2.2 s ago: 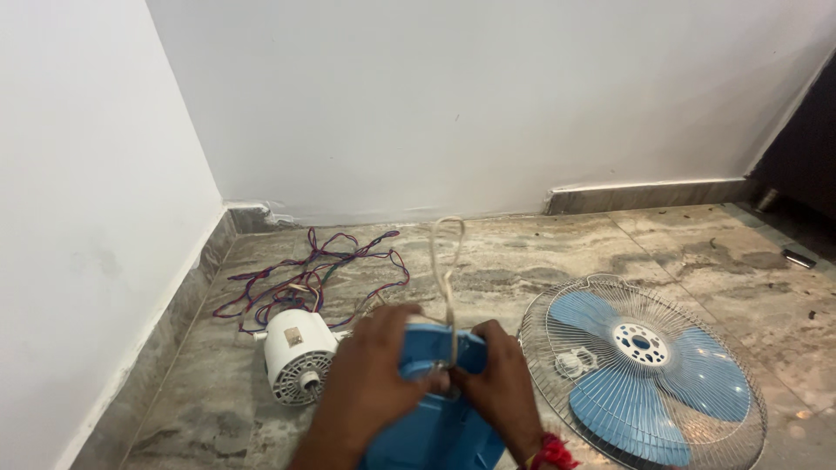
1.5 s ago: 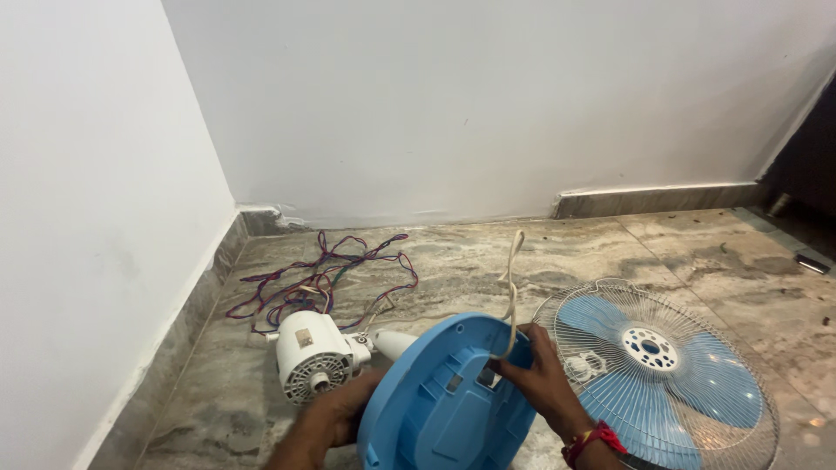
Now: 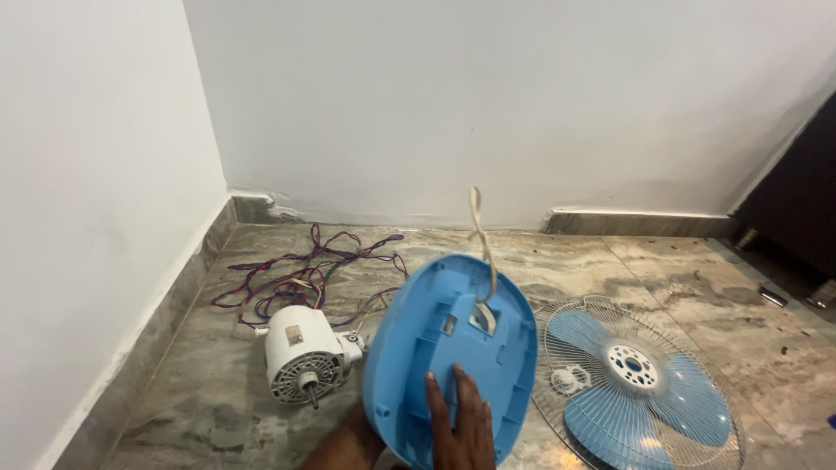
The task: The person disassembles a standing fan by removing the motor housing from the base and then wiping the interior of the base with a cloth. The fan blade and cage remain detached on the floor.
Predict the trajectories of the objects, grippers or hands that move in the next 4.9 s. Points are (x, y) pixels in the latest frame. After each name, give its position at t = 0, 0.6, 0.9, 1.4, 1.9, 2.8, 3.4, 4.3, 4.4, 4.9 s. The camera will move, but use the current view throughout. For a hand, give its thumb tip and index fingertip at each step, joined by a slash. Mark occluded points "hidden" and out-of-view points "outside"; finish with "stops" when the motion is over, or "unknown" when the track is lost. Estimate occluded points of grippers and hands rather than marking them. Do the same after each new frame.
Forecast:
blue fan base: (452, 362) (468, 355) (491, 363) (546, 360) (564, 388) (486, 397) (477, 407) (488, 459) stops
white fan motor housing with stand: (327, 350) (331, 350) (337, 353) (386, 348) (379, 350) (327, 322) (324, 324) (332, 345) stops
left hand: (400, 347)/(423, 356) (427, 335)/(454, 347) (425, 331)/(455, 344) (427, 329)/(468, 351) (443, 338)/(481, 366) (410, 346)/(379, 356) (396, 343)/(380, 358) (391, 381)/(366, 347) (391, 391)/(364, 351) (387, 396)/(361, 352)
right hand: (433, 421)/(432, 381) (407, 422)/(397, 384) (410, 434)/(398, 395) (505, 447)/(519, 385) (570, 424)/(574, 402) (511, 413)/(521, 408) (493, 453)/(528, 469) outside outside outside

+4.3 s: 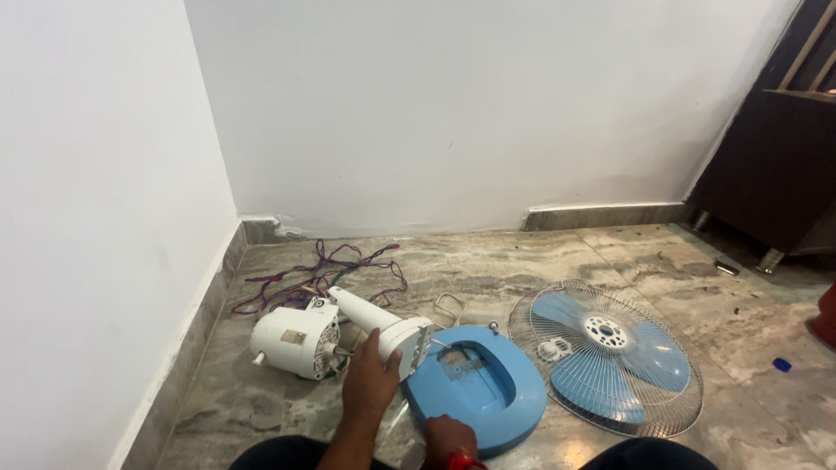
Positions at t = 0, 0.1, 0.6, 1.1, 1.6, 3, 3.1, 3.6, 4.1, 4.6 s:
small white cloth: hidden hidden hidden (466, 405) (443, 413) (428, 411) (438, 414) (450, 398) (455, 393) (448, 388)
left hand: (399, 352)/(375, 329) (399, 361)/(374, 333) (396, 363)/(372, 332) (409, 359)/(376, 339) (393, 338)/(376, 319) stops
right hand: (429, 465)/(434, 441) (423, 455)/(429, 440) (409, 453)/(420, 438) (468, 409)/(484, 407) (447, 414)/(454, 405) (442, 426)/(426, 414) (447, 422)/(435, 413) (467, 409)/(461, 405) (465, 400)/(466, 393) (455, 398)/(442, 383)

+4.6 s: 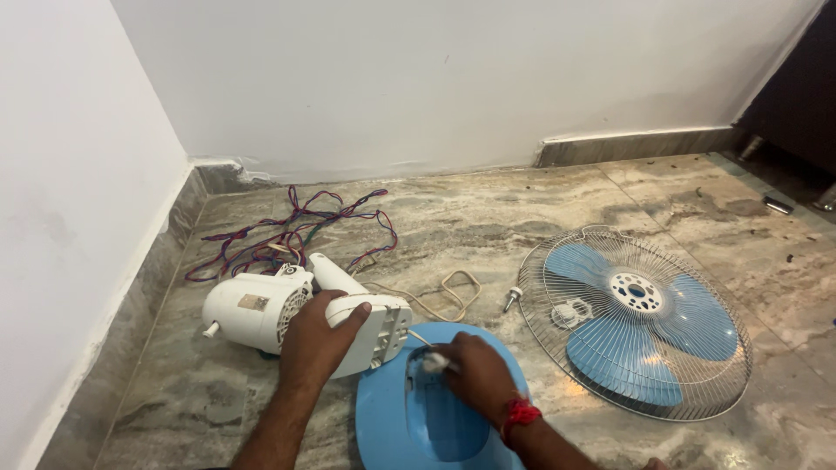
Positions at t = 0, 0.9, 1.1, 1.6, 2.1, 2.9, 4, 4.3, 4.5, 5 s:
small white cloth: (438, 362) (416, 404) (419, 422) (431, 377) (431, 438) (446, 383) (446, 351) (436, 369) (429, 366) (434, 387)
right hand: (445, 374)/(431, 356) (421, 416)/(421, 412) (429, 435)/(420, 428) (445, 387)/(429, 378) (444, 445)/(431, 440) (464, 385)/(463, 387) (447, 357)/(451, 345) (452, 384)/(452, 383) (433, 376)/(435, 368) (442, 410)/(441, 389)

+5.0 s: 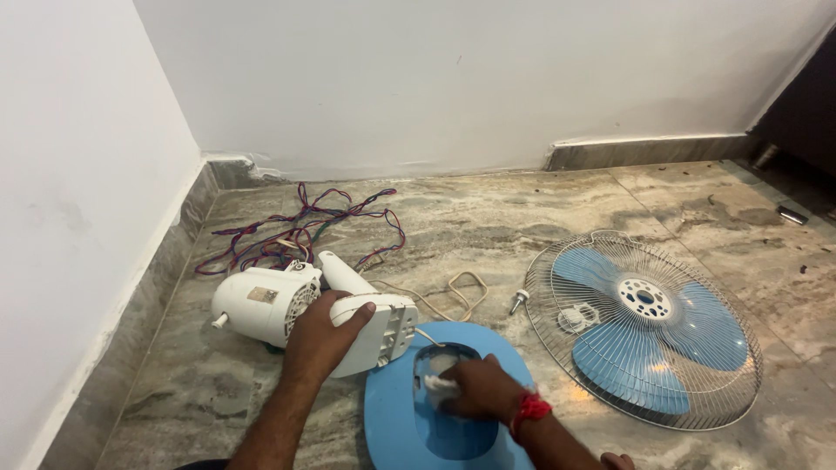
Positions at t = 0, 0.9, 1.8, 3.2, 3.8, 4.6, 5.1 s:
small white cloth: (440, 388) (438, 365) (437, 374) (440, 355) (450, 346) (455, 368) (454, 357)
left hand: (371, 306)/(349, 302) (370, 306)/(347, 302) (369, 306)/(347, 301) (369, 306)/(347, 304) (374, 316)/(350, 304) (369, 332)/(349, 301) (370, 333)/(347, 301)
right hand: (448, 412)/(447, 390) (440, 375)/(432, 355) (429, 390)/(431, 367) (438, 355)/(439, 352) (452, 351)/(454, 336) (472, 382)/(471, 373) (463, 371)/(453, 349)

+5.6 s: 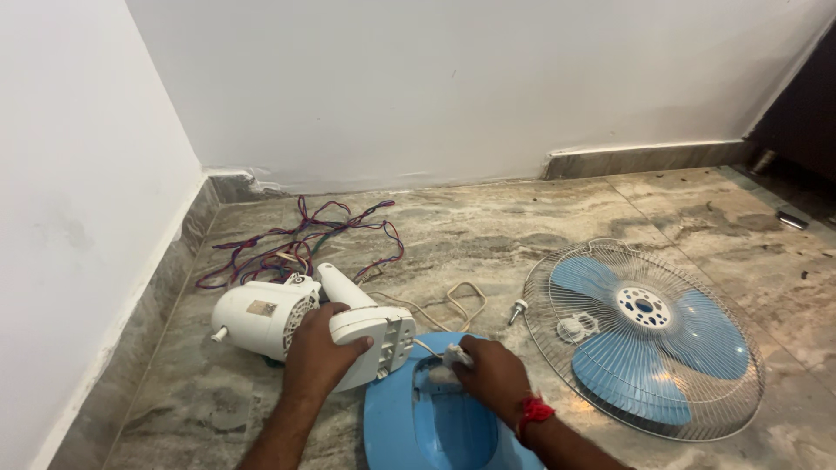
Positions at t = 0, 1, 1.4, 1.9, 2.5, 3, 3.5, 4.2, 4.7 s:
small white cloth: (456, 358) (461, 349) (469, 322) (427, 329) (408, 309) (366, 319) (396, 313) (416, 296) (428, 294)
left hand: (369, 343)/(344, 311) (382, 352)/(372, 300) (383, 344)/(366, 284) (362, 344)/(344, 316) (364, 352)/(352, 317) (362, 361)/(358, 323) (364, 363)/(356, 321) (355, 317)/(358, 328) (333, 318)/(349, 340)
right hand: (457, 367)/(462, 354) (453, 353)/(470, 330) (467, 325)/(467, 317) (426, 345)/(419, 317) (414, 322)/(412, 299) (376, 333)/(365, 315) (403, 324)/(396, 311) (411, 298)/(413, 290) (428, 295)/(425, 293)

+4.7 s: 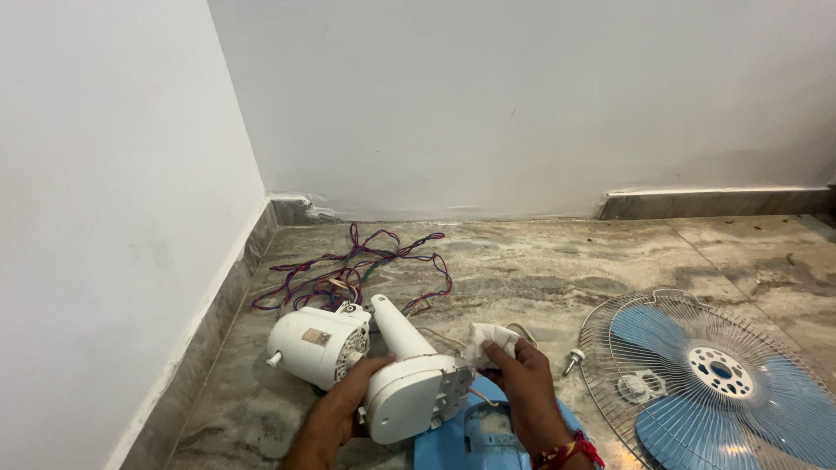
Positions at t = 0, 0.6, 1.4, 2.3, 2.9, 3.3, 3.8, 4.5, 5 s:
small white cloth: (489, 343) (460, 361) (432, 372) (479, 360) (499, 344) (504, 358) (493, 373) (476, 387) (472, 398)
left hand: (389, 357)/(401, 381) (390, 375)/(407, 395) (389, 376)/(407, 391) (399, 358)/(415, 383) (378, 338)/(420, 379) (400, 341)/(434, 377) (399, 337)/(433, 350) (397, 332)/(434, 348) (403, 334)/(433, 343)
right hand: (489, 345)/(484, 341) (461, 370)/(457, 352) (443, 387)/(430, 358) (489, 371)/(476, 352) (499, 347)/(501, 332) (502, 366)/(507, 353) (487, 376)/(496, 370) (470, 394)/(477, 379) (476, 389)/(469, 394)

